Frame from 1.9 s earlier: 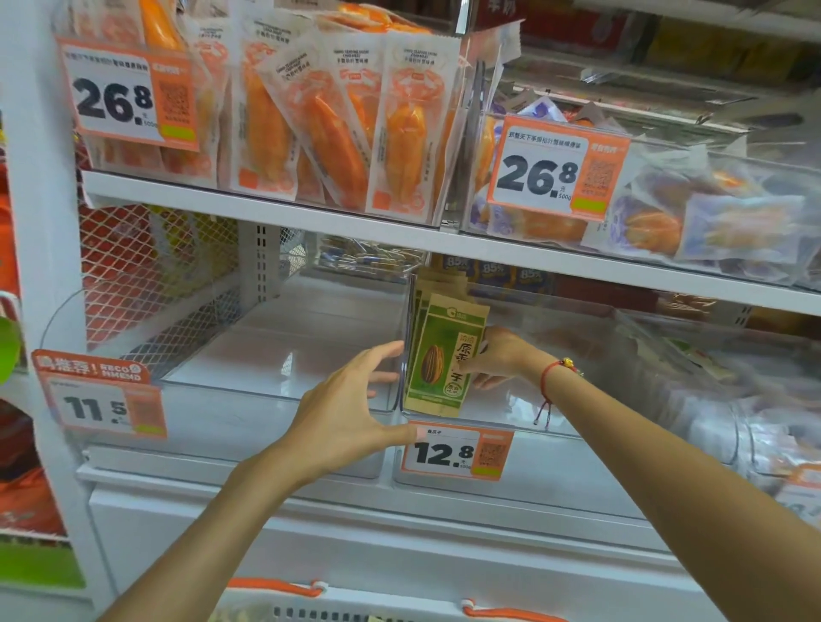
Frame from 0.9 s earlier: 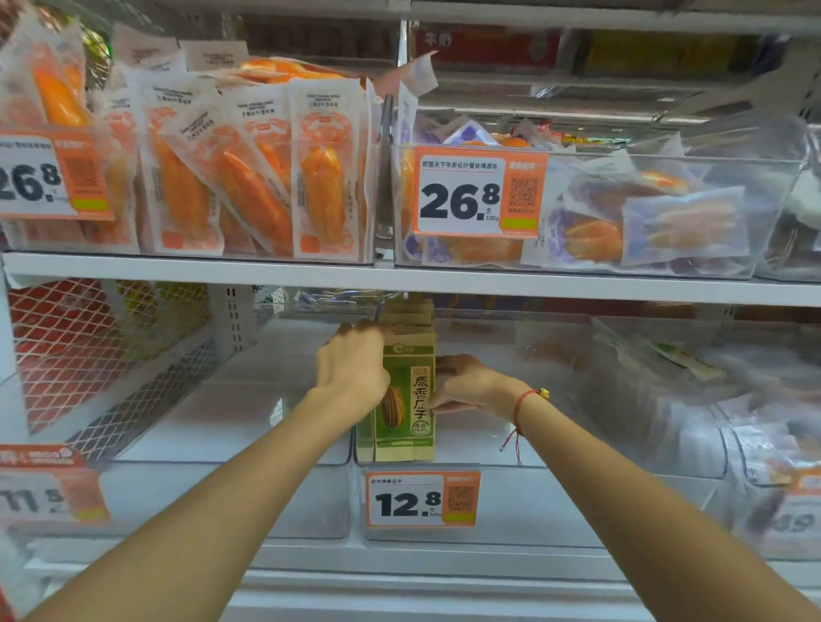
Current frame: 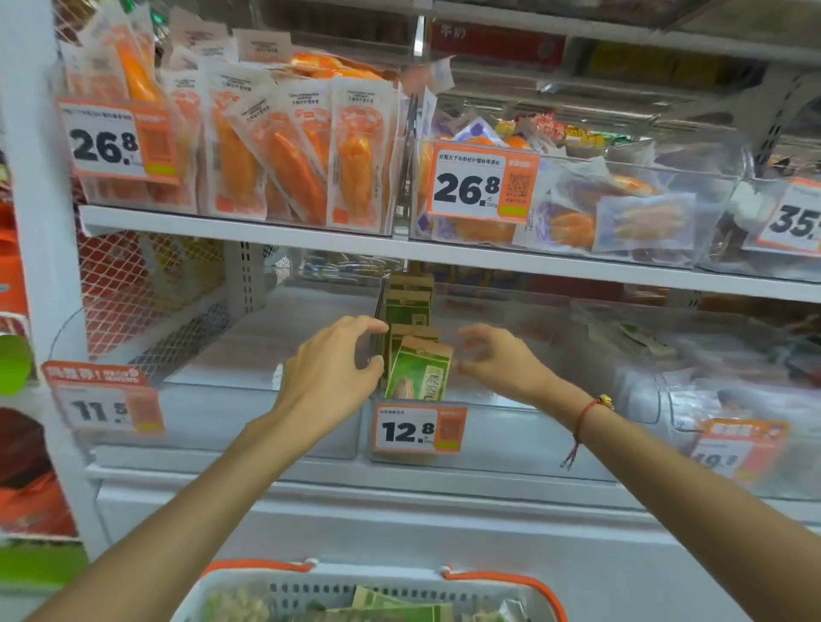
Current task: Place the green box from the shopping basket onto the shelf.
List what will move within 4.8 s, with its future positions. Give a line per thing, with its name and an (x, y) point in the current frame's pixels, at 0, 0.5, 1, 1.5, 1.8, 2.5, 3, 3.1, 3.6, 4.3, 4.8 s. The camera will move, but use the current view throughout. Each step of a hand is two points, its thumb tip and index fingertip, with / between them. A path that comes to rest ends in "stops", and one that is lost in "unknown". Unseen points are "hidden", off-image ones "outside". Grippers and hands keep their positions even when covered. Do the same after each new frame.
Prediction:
green sunflower seed packet: (400, 608) (400, 608) (400, 608) outside outside (344, 599) outside (386, 615) (393, 411) (392, 350) (380, 348)
green sunflower seed packet: hidden outside outside outside outside outside outside outside (435, 460) (425, 368) (411, 368)
left hand: (381, 349)/(391, 318) (325, 591)/(338, 574) outside/(339, 611) outside/(366, 558) outside/(405, 617) (336, 579)/(343, 591) (398, 608)/(399, 616) (407, 619)/(418, 602) (410, 452)/(417, 419) (414, 354)/(398, 310) (399, 347)/(391, 308)
right hand: (449, 363)/(451, 332) (424, 605)/(410, 602) outside (461, 611)/outside (439, 616)/(429, 585) outside outside/(410, 585) (425, 615)/(415, 562) (432, 457)/(419, 417) (419, 372)/(406, 354) (419, 378)/(416, 368)

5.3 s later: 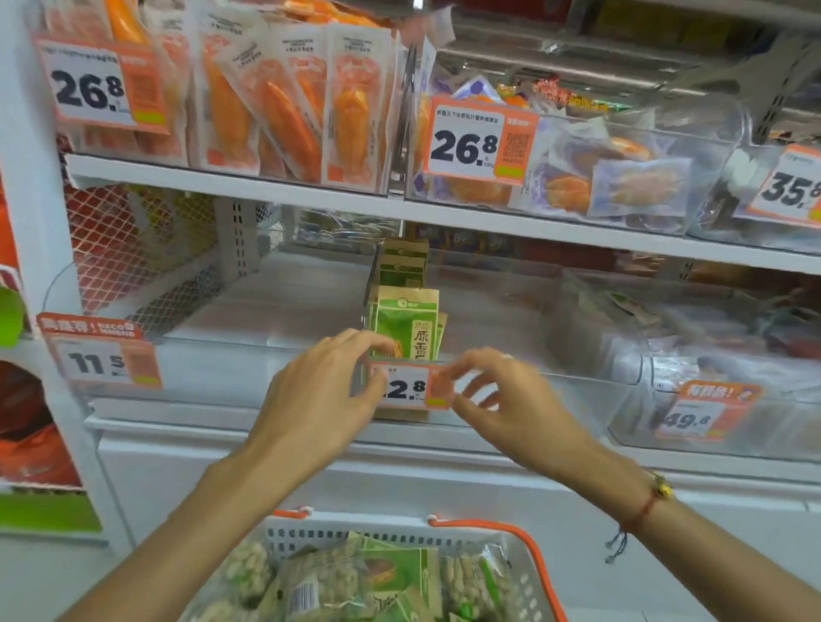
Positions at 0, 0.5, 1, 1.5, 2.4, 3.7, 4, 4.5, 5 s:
green sunflower seed packet: hidden outside outside (431, 577) (343, 618) (357, 474) (354, 330) (450, 259) (448, 275)
green sunflower seed packet: outside outside outside outside outside (353, 601) hidden (447, 250) (471, 273)
left hand: (390, 361)/(402, 337) outside/(389, 563) (362, 610)/(375, 566) outside/(428, 556) outside/(314, 594) (408, 514)/(410, 460) (412, 358)/(390, 310) (420, 293)/(428, 276) (417, 317)/(403, 270)
right hand: (445, 393)/(435, 378) outside/(460, 595) outside/(460, 577) (411, 539)/(463, 507) (494, 615)/(494, 616) (405, 448)/(423, 448) (436, 353)/(428, 325) (429, 320)/(430, 289) (430, 306)/(433, 274)

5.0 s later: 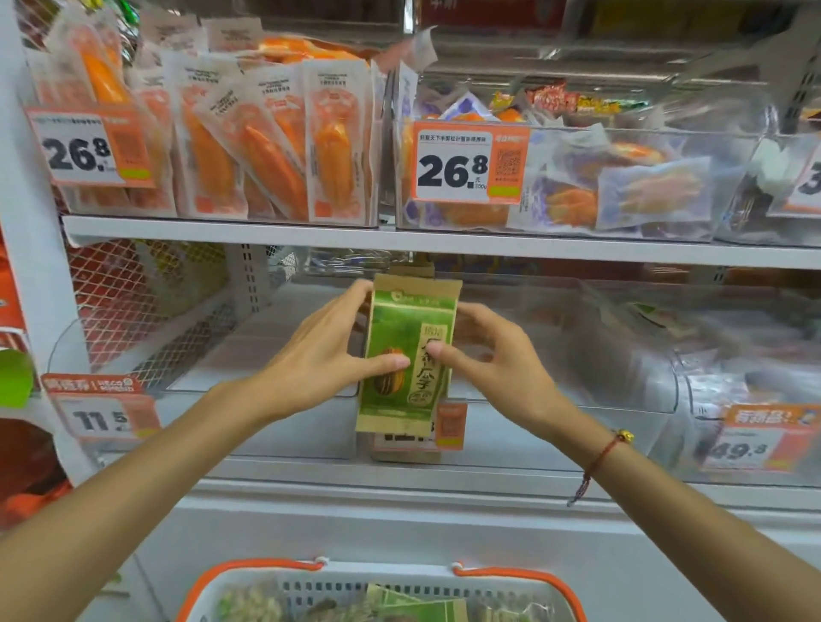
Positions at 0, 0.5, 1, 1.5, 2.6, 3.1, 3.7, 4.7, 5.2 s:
green sunflower seed packet: (443, 310) (441, 328) (440, 347) (440, 348) (437, 344) (412, 320) (412, 323) hidden hidden
green sunflower seed packet: (408, 357) (405, 340) (398, 344) (405, 349) (402, 365) (404, 366) (409, 370) (412, 361) (412, 361)
left hand: (414, 355)/(397, 304) (413, 351)/(390, 280) (412, 329)/(396, 304) (412, 350)/(418, 297) (407, 364)/(414, 301) (411, 364)/(401, 306) (410, 365)/(403, 305) (317, 589)/(330, 568) outside/(334, 604)
right hand: (429, 342)/(430, 306) (410, 361)/(424, 320) (483, 353)/(479, 349) (443, 359)/(435, 357) (444, 331)/(437, 324) (467, 343)/(457, 336) (467, 360)/(438, 340) (425, 589)/(413, 586) outside/(352, 614)

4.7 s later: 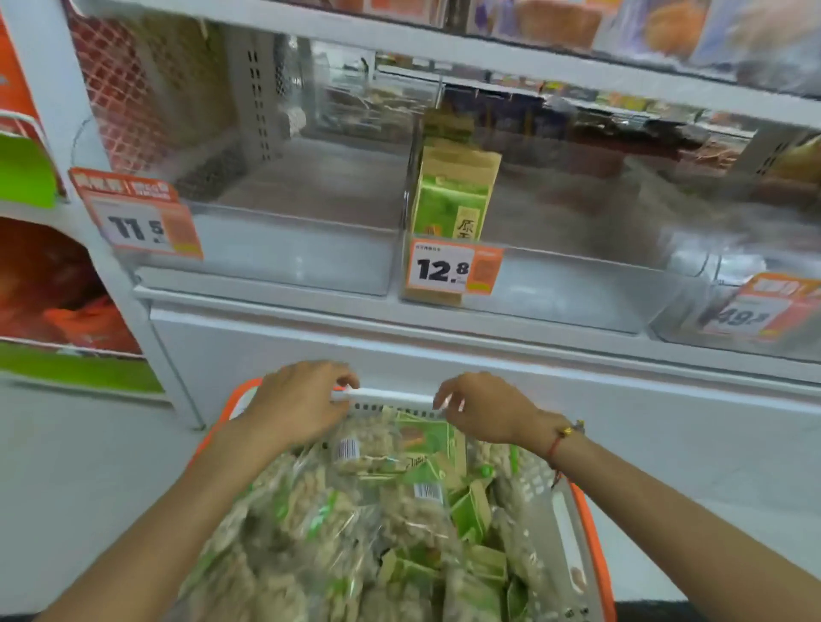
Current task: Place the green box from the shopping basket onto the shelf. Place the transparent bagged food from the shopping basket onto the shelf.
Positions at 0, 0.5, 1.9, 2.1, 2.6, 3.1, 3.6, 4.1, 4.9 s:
clear bags of peanuts: (369, 446) (360, 446) (394, 406) (384, 403) (366, 391) (371, 349) (235, 147) (223, 122) (228, 167)
left hand: (354, 391)/(364, 379) (355, 463)/(360, 411) (364, 406)/(361, 418) (384, 383)/(365, 390) (374, 377)/(371, 370) (365, 333)/(374, 322) (86, 151)/(78, 128) (56, 95)/(1, 39) (57, 94)/(11, 49)
right hand: (443, 403)/(431, 402) (365, 448)/(374, 421) (433, 404)/(415, 399) (417, 396)/(402, 394) (373, 390)/(397, 397) (364, 357)/(372, 333) (244, 164)/(245, 170) (216, 115)/(234, 118) (239, 157)/(257, 163)

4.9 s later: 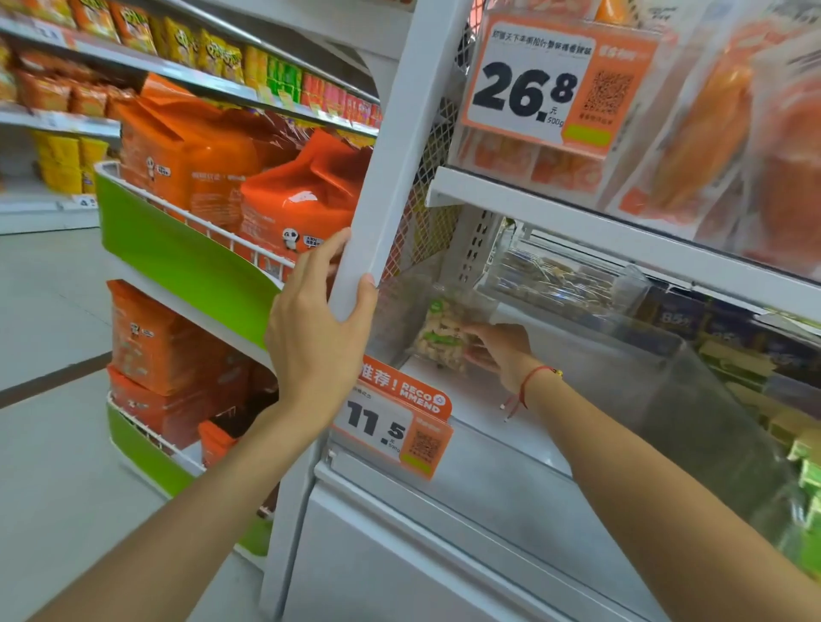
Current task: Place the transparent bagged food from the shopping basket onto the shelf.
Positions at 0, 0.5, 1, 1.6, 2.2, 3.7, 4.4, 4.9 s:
clear bags of peanuts: (445, 336) (444, 333) (457, 346) (480, 366) (480, 366) (480, 366) hidden hidden
clear bag of peanuts: hidden hidden hidden outside outside outside (659, 445) (451, 324)
left hand: (367, 272)/(349, 226) (369, 276)/(353, 226) (563, 404)/(570, 385) outside outside outside (506, 292)/(522, 321) (376, 287)/(342, 213)
right hand: (457, 327)/(467, 333) (452, 338)/(460, 341) (594, 482)/(580, 469) outside outside outside (622, 408)/(603, 443) (441, 324)/(452, 317)

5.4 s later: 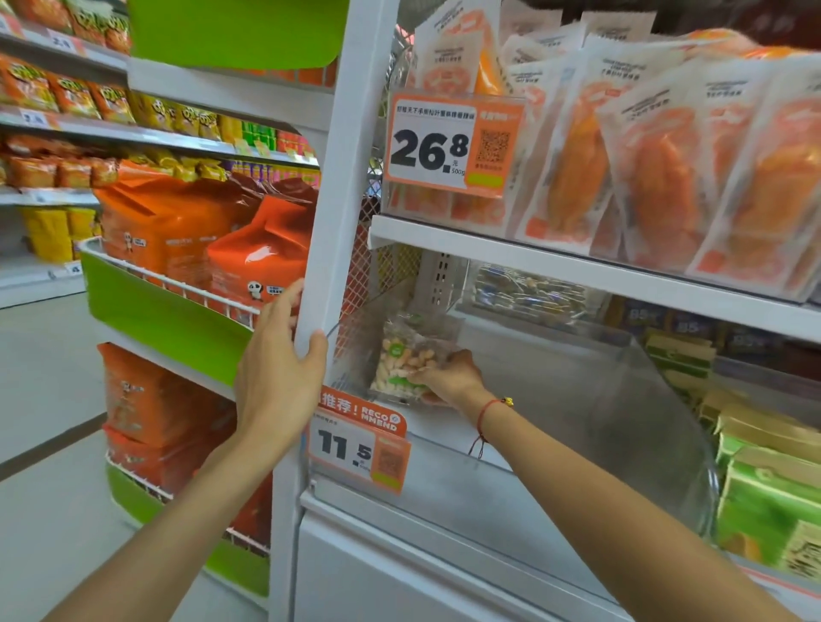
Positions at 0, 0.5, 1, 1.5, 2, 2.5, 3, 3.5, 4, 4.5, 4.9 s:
left hand: (320, 325)/(309, 274) (324, 326)/(307, 273) (324, 324)/(308, 273) (326, 326)/(305, 273) (328, 339)/(300, 280) (498, 487)/(511, 461) outside outside outside outside outside
right hand: (399, 374)/(428, 361) (403, 358)/(417, 368) (391, 375)/(423, 367) (395, 374)/(429, 363) (413, 387)/(425, 380) (559, 517)/(540, 507) outside outside outside outside outside

